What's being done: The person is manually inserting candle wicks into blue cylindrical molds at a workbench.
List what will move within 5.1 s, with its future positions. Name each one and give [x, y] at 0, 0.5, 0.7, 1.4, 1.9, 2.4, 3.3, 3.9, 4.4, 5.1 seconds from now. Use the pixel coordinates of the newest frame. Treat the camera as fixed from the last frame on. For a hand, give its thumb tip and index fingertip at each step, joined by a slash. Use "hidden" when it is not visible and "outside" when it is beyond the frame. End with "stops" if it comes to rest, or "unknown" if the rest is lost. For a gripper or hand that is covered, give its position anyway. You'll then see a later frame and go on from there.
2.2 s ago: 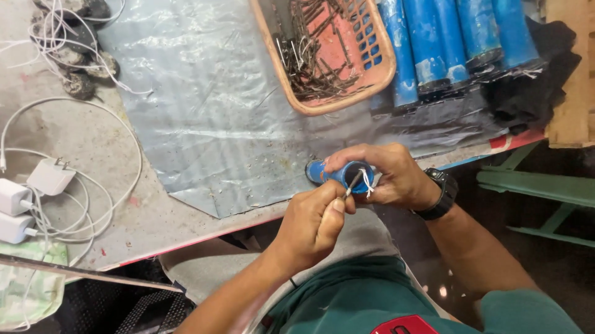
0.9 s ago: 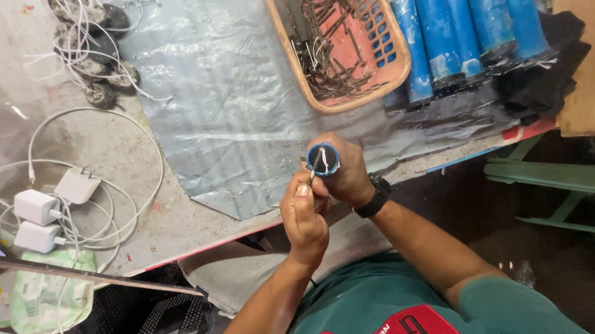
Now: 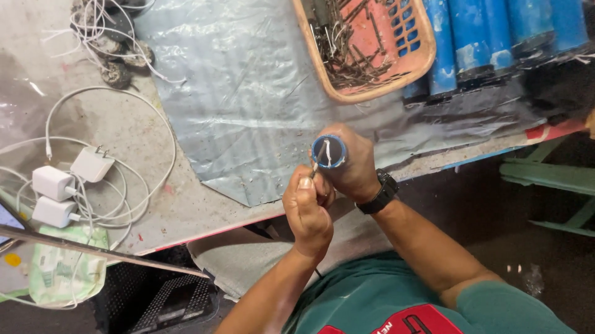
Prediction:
blue cylindrical mold: [329, 152] [329, 154] [336, 151] [347, 143] [344, 140] [351, 139] [439, 145] [419, 164] [406, 157] [408, 153]
thin metal rod: [318, 160] [318, 161] [326, 157] [335, 151] [333, 150] [356, 152] [446, 156] [466, 173] [461, 162] [458, 153]
white wick string: [328, 152] [327, 158] [337, 155] [346, 143] [343, 140] [355, 134] [469, 147] [470, 147] [464, 141] [458, 143]
left hand: [306, 175]/[324, 193] [306, 178]/[320, 199] [308, 170]/[321, 193] [326, 169]/[339, 190] [330, 167]/[344, 189] [363, 172]/[361, 183] [459, 186]/[442, 128] [479, 197]/[454, 143] [477, 188]/[460, 124] [471, 177]/[442, 127]
right hand: [308, 153]/[317, 141] [306, 157]/[318, 143] [309, 151]/[323, 140] [324, 140]/[335, 136] [320, 133]/[332, 131] [329, 133]/[347, 133] [491, 161]/[489, 129] [502, 149]/[504, 159] [476, 146]/[462, 157] [506, 156]/[498, 163]

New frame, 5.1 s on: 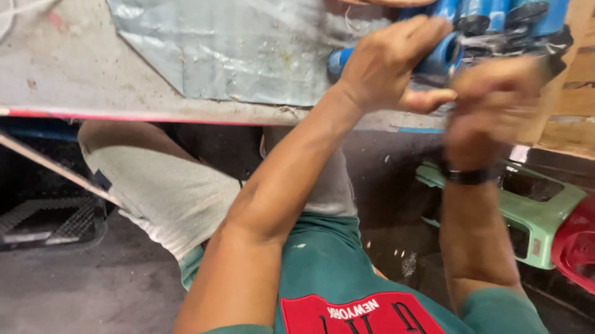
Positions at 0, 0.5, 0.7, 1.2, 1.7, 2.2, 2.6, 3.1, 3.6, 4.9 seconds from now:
thin metal rod: [454, 67] [447, 66] [439, 62] [437, 66] [451, 70] [456, 85] [457, 88] [453, 88] [454, 78] [444, 87]
white wick string: [463, 49] [465, 41] [456, 36] [468, 37] [477, 46] [474, 58] [473, 66] [468, 67] [468, 58] [461, 64]
left hand: [455, 99]/[449, 31] [451, 99]/[441, 33] [444, 97]/[433, 28] [447, 107]/[460, 14] [463, 113]/[455, 36] [468, 121]/[459, 48] [465, 117]/[451, 59] [463, 122]/[447, 58] [464, 112]/[443, 47] [457, 115]/[429, 49]
right hand: [506, 71]/[488, 85] [483, 74]/[482, 48] [462, 76]/[466, 42] [467, 48]/[469, 18] [485, 42]/[482, 37] [493, 63]/[483, 57] [492, 73]/[491, 72] [490, 67]/[477, 80] [484, 68]/[466, 74] [473, 71]/[460, 84]

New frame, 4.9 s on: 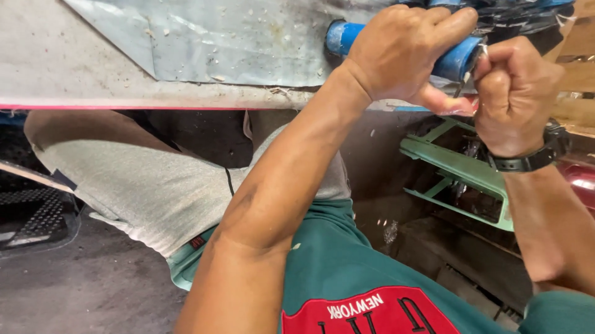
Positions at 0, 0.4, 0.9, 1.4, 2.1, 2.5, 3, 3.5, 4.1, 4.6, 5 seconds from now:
blue cylindrical mold: [407, 48] [408, 52] [419, 51] [444, 56] [418, 100] [428, 109] [405, 89] [415, 85] [405, 78] [424, 63] [501, 16]
thin metal rod: [466, 78] [468, 79] [474, 79] [448, 49] [435, 95] [445, 108] [421, 85] [426, 78] [427, 70] [439, 52] hidden
white wick string: [483, 50] [485, 55] [468, 79] [445, 74] [424, 121] [432, 130] [411, 110] [411, 105] [410, 99] [431, 81] hidden
left hand: [477, 109]/[454, 34] [476, 115]/[453, 36] [481, 120]/[458, 39] [445, 108]/[424, 33] [421, 141]/[408, 136] [421, 144]/[415, 120] [409, 133]/[395, 122] [420, 114]/[403, 107] [442, 102]/[410, 100] [443, 87]/[411, 97] [384, 74]/[350, 47]
right hand: [498, 60]/[480, 72] [503, 73]/[482, 75] [489, 88]/[477, 83] [423, 94]/[463, 27] [386, 85]/[407, 85] [390, 91]/[419, 92] [364, 83]/[387, 76] [389, 93]/[389, 72] [366, 66]/[385, 58] [418, 75]/[393, 47] [538, 6]/outside

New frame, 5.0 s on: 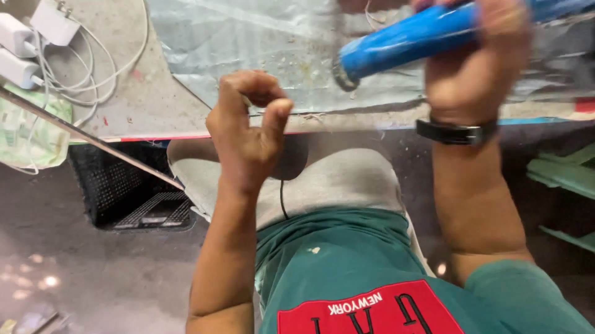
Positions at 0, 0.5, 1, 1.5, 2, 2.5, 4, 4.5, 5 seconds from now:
blue cylindrical mold: [446, 30] [491, 96] [445, 185] [475, 143] [471, 157] [440, 147] [413, 140] [409, 132] [428, 132]
left hand: [290, 107]/[279, 89] [355, 198]/[326, 122] [362, 232]/[316, 207] [354, 205]/[316, 175] [378, 201]/[343, 142] [367, 188]/[340, 147] [366, 186]/[314, 158] [377, 175]/[326, 162] [295, 161]/[320, 124]
right hand: [476, 13]/[452, 6] outside [495, 160]/[444, 157] [509, 121]/[468, 117] [498, 153]/[465, 139] [482, 130]/[451, 114] [457, 105]/[430, 117] [463, 83]/[437, 100] [437, 142]/[410, 101]

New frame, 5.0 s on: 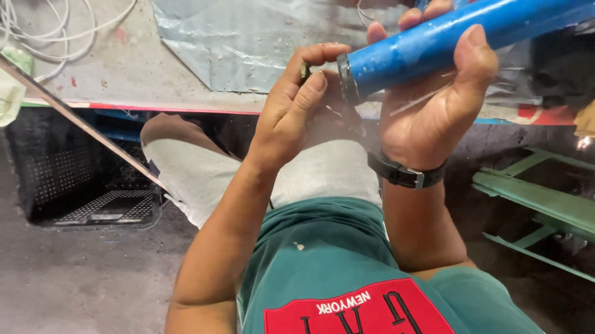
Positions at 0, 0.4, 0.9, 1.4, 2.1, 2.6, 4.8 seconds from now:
blue cylindrical mold: [460, 39] [420, 45] [500, 18] hidden hidden hidden hidden
left hand: [324, 78]/[345, 53] [357, 106]/[332, 51] [324, 117]/[301, 55] [259, 137]/[245, 101] [195, 143]/[181, 118] [75, 211]/[59, 197] [100, 168]/[120, 169]
right hand: [476, 35]/[442, 17] [453, 33]/[417, 16] [476, 24]/outside outside unknown

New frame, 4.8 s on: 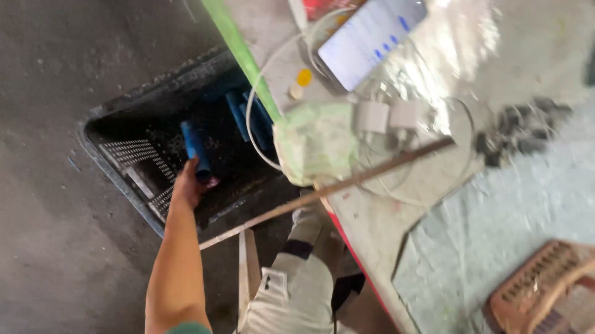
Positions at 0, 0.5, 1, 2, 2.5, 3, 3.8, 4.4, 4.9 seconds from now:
blue cylindrical mold: [195, 151] [312, 264] outside outside outside outside stops
black round mold cap: [487, 148] [487, 148] [487, 148] [487, 148] [487, 148] [487, 148] [509, 146] outside outside
left hand: [197, 156]/[200, 163] outside/[330, 289] outside outside outside [532, 230]/[538, 220] [507, 149]/[502, 142] outside outside

